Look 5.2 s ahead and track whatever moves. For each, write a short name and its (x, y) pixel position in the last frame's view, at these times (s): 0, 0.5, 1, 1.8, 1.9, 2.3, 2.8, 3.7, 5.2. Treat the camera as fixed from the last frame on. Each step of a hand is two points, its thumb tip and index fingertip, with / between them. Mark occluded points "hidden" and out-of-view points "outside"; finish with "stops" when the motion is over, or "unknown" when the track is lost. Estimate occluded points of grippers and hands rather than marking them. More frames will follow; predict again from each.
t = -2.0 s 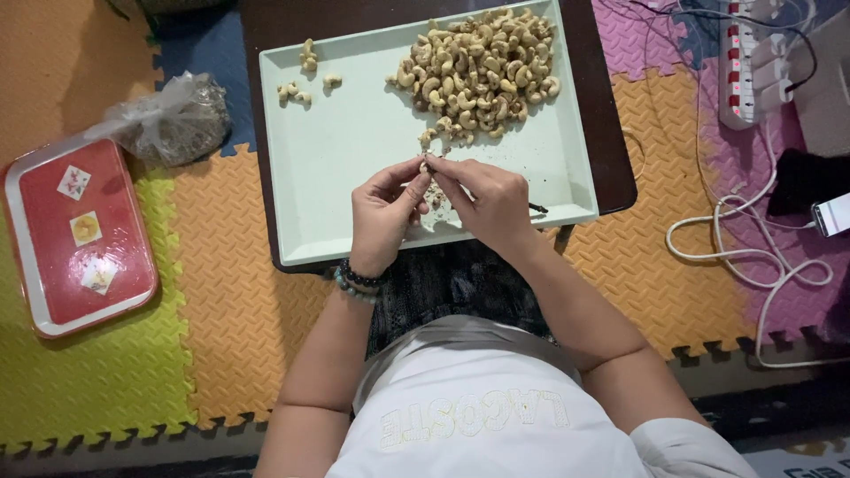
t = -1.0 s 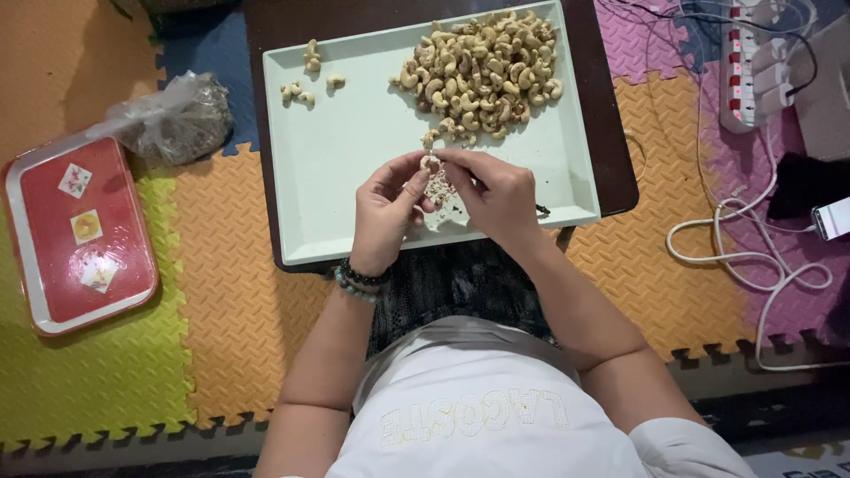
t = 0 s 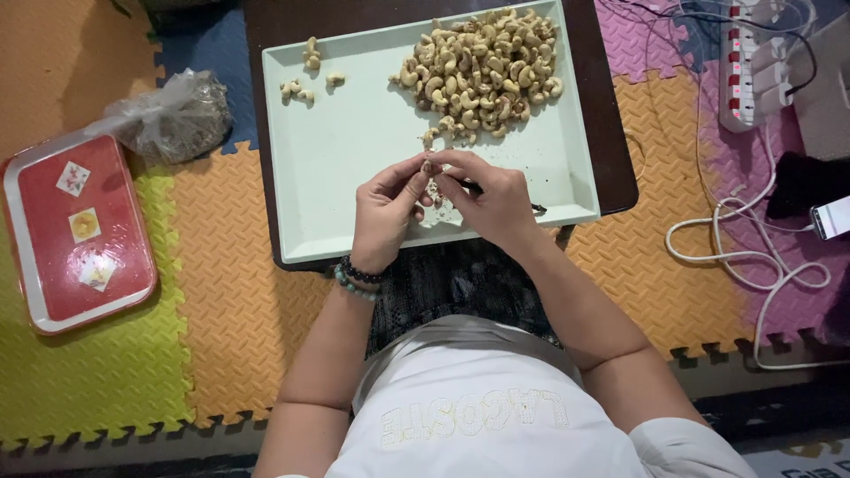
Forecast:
right hand: (432, 172)/(425, 155) (443, 167)/(431, 154) (436, 173)/(424, 151) (448, 167)/(431, 148) (442, 171)/(427, 150) (446, 166)/(429, 154) (453, 160)/(437, 145) (439, 171)/(431, 151) (440, 164)/(430, 156)

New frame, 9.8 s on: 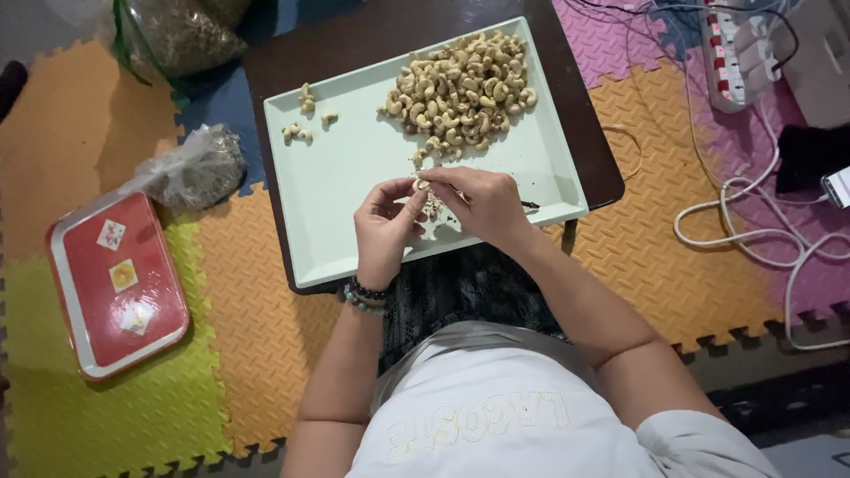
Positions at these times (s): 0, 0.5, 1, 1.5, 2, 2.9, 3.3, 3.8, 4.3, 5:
small black-handled knife: (469, 195) (467, 195) (467, 194) (470, 194) (471, 197) (484, 199) (489, 197) (490, 196) (487, 185) (475, 193)
cashew nut: (421, 185) (415, 186) (416, 187) (417, 186) (420, 189) (403, 183) hidden hidden hidden (341, 170)
cashew nut: (382, 112) (382, 112) (382, 112) (382, 112) (382, 112) (382, 112) (382, 112) (385, 111) (405, 150) (423, 174)
left hand: (424, 190)/(414, 183) (422, 193)/(411, 183) (423, 192)/(410, 185) (422, 190)/(415, 181) (423, 195)/(417, 183) (405, 180)/(404, 172) (344, 114)/(340, 90) (389, 129)/(389, 112) (412, 154)/(408, 143) (423, 182)/(424, 174)
right hand: (432, 180)/(422, 175) (432, 183)/(421, 174) (433, 182)/(421, 173) (435, 181)/(424, 177) (432, 189)/(420, 181) (444, 187)/(430, 180) (452, 191)/(438, 180) (451, 191)/(438, 182) (455, 166)/(445, 152) (439, 178)/(423, 161)

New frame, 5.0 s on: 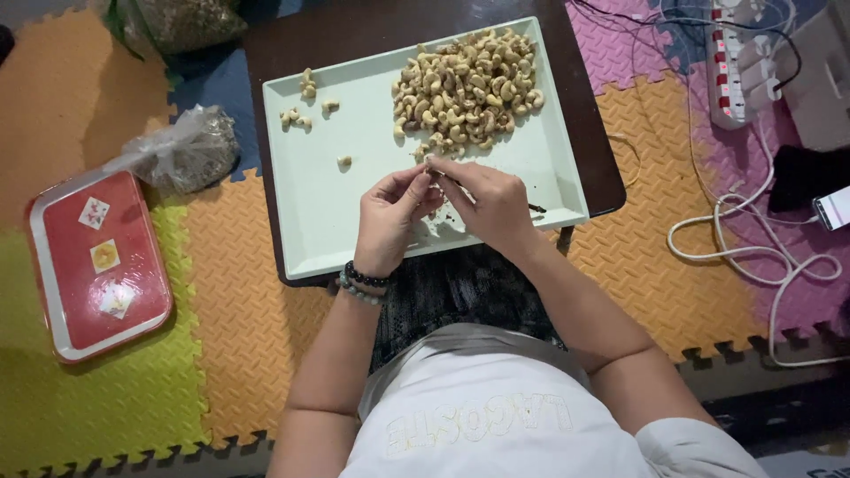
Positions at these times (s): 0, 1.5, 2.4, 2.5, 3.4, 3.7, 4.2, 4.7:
left hand: (426, 177)/(426, 169) (409, 171)/(421, 175) (406, 169)/(419, 177) (406, 168)/(420, 176) (422, 179)/(416, 166) stops
right hand: (443, 173)/(428, 155) (442, 186)/(433, 183) (435, 178)/(424, 170) (441, 173)/(430, 165) (432, 178)/(420, 163) (437, 169)/(429, 160) (435, 177)/(422, 164) (433, 178)/(423, 168)

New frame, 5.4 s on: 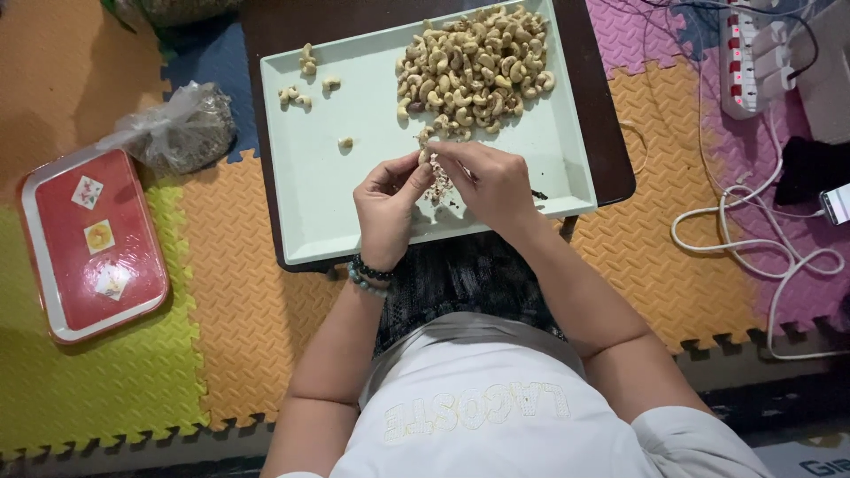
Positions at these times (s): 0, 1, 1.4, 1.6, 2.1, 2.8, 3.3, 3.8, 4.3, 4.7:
left hand: (431, 164)/(420, 154) (414, 156)/(412, 153) (416, 156)/(417, 160) (416, 155)/(416, 143) (421, 163)/(418, 145) stops

